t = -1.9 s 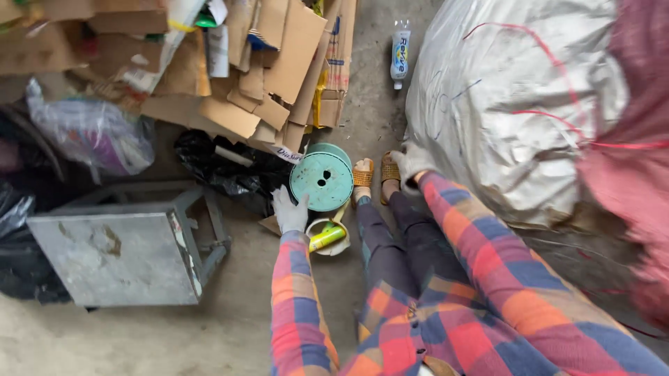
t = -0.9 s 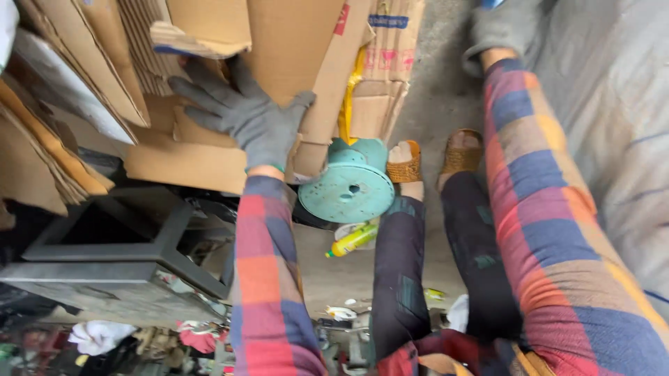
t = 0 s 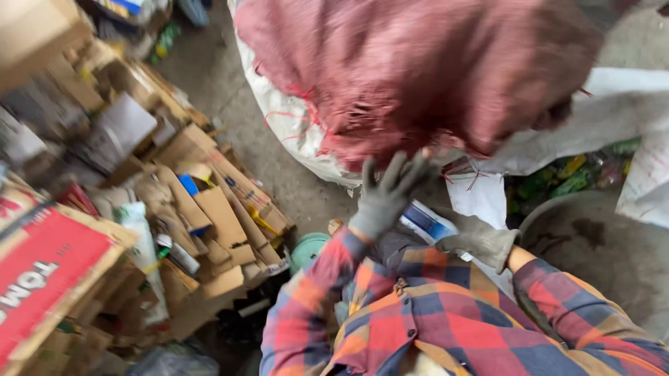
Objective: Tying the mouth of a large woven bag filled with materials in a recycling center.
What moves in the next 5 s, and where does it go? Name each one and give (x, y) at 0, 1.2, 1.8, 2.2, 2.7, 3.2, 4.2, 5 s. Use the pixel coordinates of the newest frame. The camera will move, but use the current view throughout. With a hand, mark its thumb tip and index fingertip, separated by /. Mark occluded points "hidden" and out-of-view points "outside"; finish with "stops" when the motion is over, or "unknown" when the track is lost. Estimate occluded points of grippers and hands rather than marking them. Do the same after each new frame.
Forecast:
small plastic bottle with blue label: (426, 221) hidden hidden hidden hidden (438, 154) stops
pink woven sack with blue stripe: (418, 68) (511, 39) (459, 44) (428, 74) (442, 103) stops
long metal sack needle: hidden hidden hidden hidden hidden hidden (373, 242) (520, 165)
red plastic twine: (308, 108) (308, 108) (308, 108) (308, 108) (308, 108) (319, 129) (340, 207) (417, 207)
left hand: (408, 179)/(429, 160) (411, 141)/(413, 111) (381, 136)/(393, 117) (379, 124)/(389, 104) (367, 227)/(374, 212) (305, 146)/(297, 132) (351, 204)/(359, 204) (393, 201)/(403, 201)
right hand: (436, 249)/(430, 210) (466, 118)/(451, 93) (492, 136)/(499, 115) (505, 194)/(504, 193) (465, 206)/(461, 200) (445, 224)/(445, 213) (415, 220)/(410, 210) (480, 206)/(475, 198)

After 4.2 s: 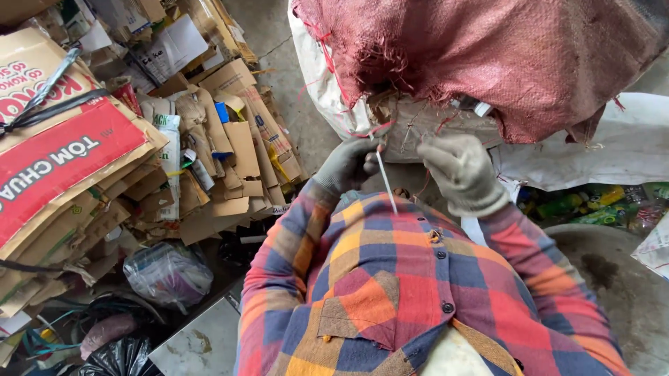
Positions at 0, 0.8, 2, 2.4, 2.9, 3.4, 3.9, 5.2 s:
pink woven sack with blue stripe: (481, 54) (481, 54) (481, 54) outside outside outside outside outside
long metal sack needle: (387, 183) (537, 110) hidden hidden hidden hidden hidden hidden
red plastic twine: (361, 131) (423, 131) (443, 35) outside (402, 5) (392, 11) (416, 24) (360, 111)
left hand: (374, 143)/(381, 145) (413, 146)/(424, 150) (379, 93)/(380, 75) (377, 110)/(370, 92) (372, 88)/(372, 91) (383, 125)/(386, 125) (376, 101)/(382, 89) (373, 113)/(374, 107)
right hand: (427, 162)/(424, 147) (488, 145)/(486, 140) (495, 65)/(509, 73) (346, 64)/(353, 60) (366, 68)/(370, 65) (362, 74)/(365, 73) (374, 82)/(380, 81) (354, 89)/(372, 88)

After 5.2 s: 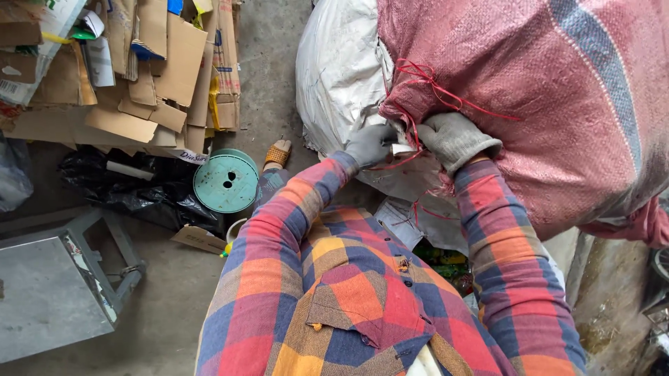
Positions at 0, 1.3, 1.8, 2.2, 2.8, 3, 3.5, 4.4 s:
pink woven sack with blue stripe: (533, 94) (503, 135) (503, 135) (522, 140) (526, 98) (525, 104) (549, 107) (538, 78)
red plastic twine: (408, 155) (357, 158) (401, 215) (494, 230) (541, 220) (533, 207) (544, 234) (543, 167)
left hand: (392, 145)/(393, 138) (282, 243)/(278, 248) (345, 181)/(341, 165) (421, 130)/(419, 121) (411, 147)/(419, 123) (410, 135)/(417, 112) (416, 137)/(418, 130) (437, 129)/(428, 135)
right hand: (415, 130)/(423, 136) (343, 220)/(328, 214) (428, 263)/(416, 257) (508, 261)/(519, 230) (456, 163)/(463, 158) (459, 164)/(463, 157) (460, 181)/(463, 169) (463, 144)/(469, 139)

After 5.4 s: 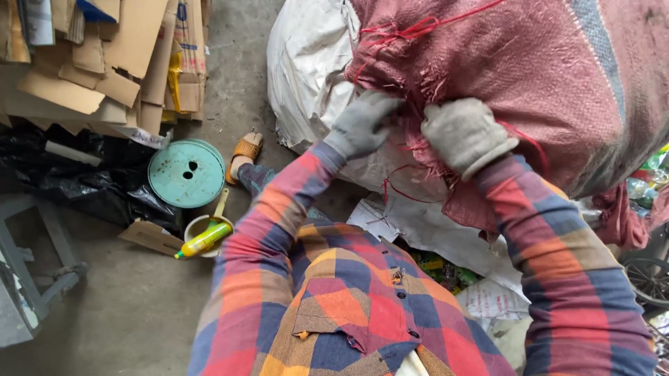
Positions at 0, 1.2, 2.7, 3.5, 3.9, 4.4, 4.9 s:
pink woven sack with blue stripe: (523, 89) (496, 86) (485, 95) (495, 93) (493, 94) (489, 99) (510, 103)
red plastic twine: (528, 143) (558, 112) (548, 123) (550, 136) (556, 146) (385, 139) (393, 136)
left hand: (390, 120)/(404, 97) (399, 139)/(400, 138) (400, 137)/(404, 133) (398, 142)/(396, 136) (393, 141)/(394, 132) (391, 157)/(389, 148) (335, 193)/(334, 193)
right hand: (439, 123)/(443, 120) (423, 140)/(417, 133) (421, 134)/(417, 132) (415, 142)/(414, 139) (416, 146)/(420, 143) (395, 130)/(402, 129) (371, 186)/(361, 167)

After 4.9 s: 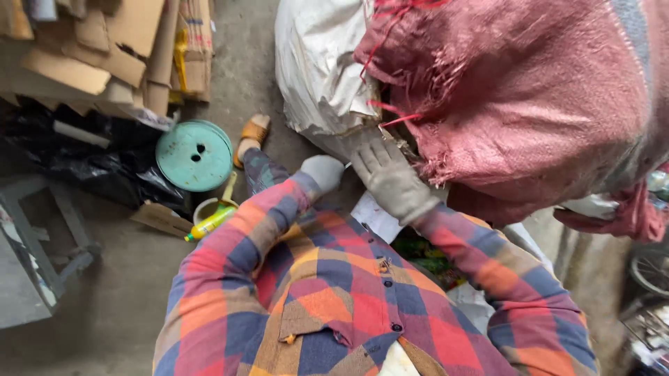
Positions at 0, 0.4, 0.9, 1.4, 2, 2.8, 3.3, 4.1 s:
pink woven sack with blue stripe: (523, 94) (523, 94) (523, 94) (523, 94) (523, 94) (539, 82) (547, 80) (542, 66)
long metal sack needle: hidden (317, 212) hidden hidden (443, 220) hidden hidden hidden
red plastic twine: (397, 118) (375, 154) (382, 175) (397, 175) (422, 171) (434, 157) (421, 173) (465, 182)
left hand: (335, 179)/(334, 178) (302, 223)/(299, 228) (310, 108)/(306, 93) outside (295, 31)/(299, 22) (422, 121)/(414, 122) (419, 112)/(413, 114) (412, 130)/(408, 138)
right hand: (372, 177)/(361, 157) (347, 207)/(349, 205) (390, 224)/(387, 222) (424, 224)/(424, 219) (457, 241)/(457, 236) (507, 139)/(511, 140) (531, 155)/(536, 162) (477, 122)/(479, 119)

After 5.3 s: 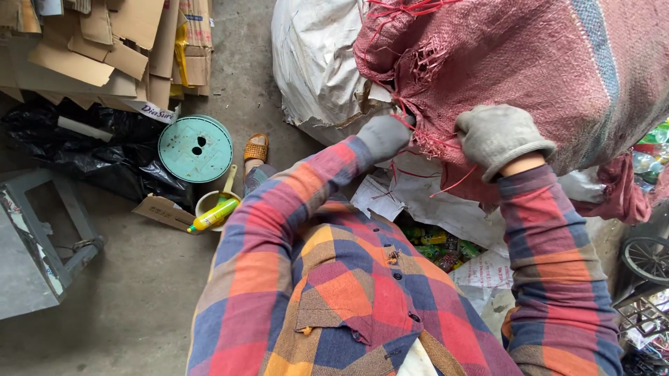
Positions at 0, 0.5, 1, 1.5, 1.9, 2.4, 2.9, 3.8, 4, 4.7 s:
pink woven sack with blue stripe: (517, 81) (507, 85) (499, 78) (509, 78) (496, 79) (518, 87) (516, 104) (557, 98) (553, 104) (550, 82)
long metal sack needle: hidden hidden hidden hidden hidden hidden (322, 167) hidden hidden (555, 142)
red plastic twine: (453, 184) (447, 183) (435, 185) (429, 193) (366, 136) (355, 131) (368, 119) hidden hidden (500, 270)
left hand: (406, 139)/(403, 137) (396, 142)/(400, 137) (407, 138)/(405, 136) (410, 139)/(407, 134) (367, 157)/(369, 146) (385, 144)/(388, 138) (292, 181)/(292, 182) (512, 194)/(546, 162) (506, 194)/(542, 162) (358, 152)/(357, 148)
right hand: (467, 136)/(465, 133) (437, 135)/(438, 131) (426, 139)/(422, 136) (429, 148)/(433, 144) (402, 144)/(414, 140) (402, 143)/(412, 136) (380, 177)/(372, 159) (357, 213)/(357, 215) (351, 232)/(350, 231) (544, 179)/(535, 162)

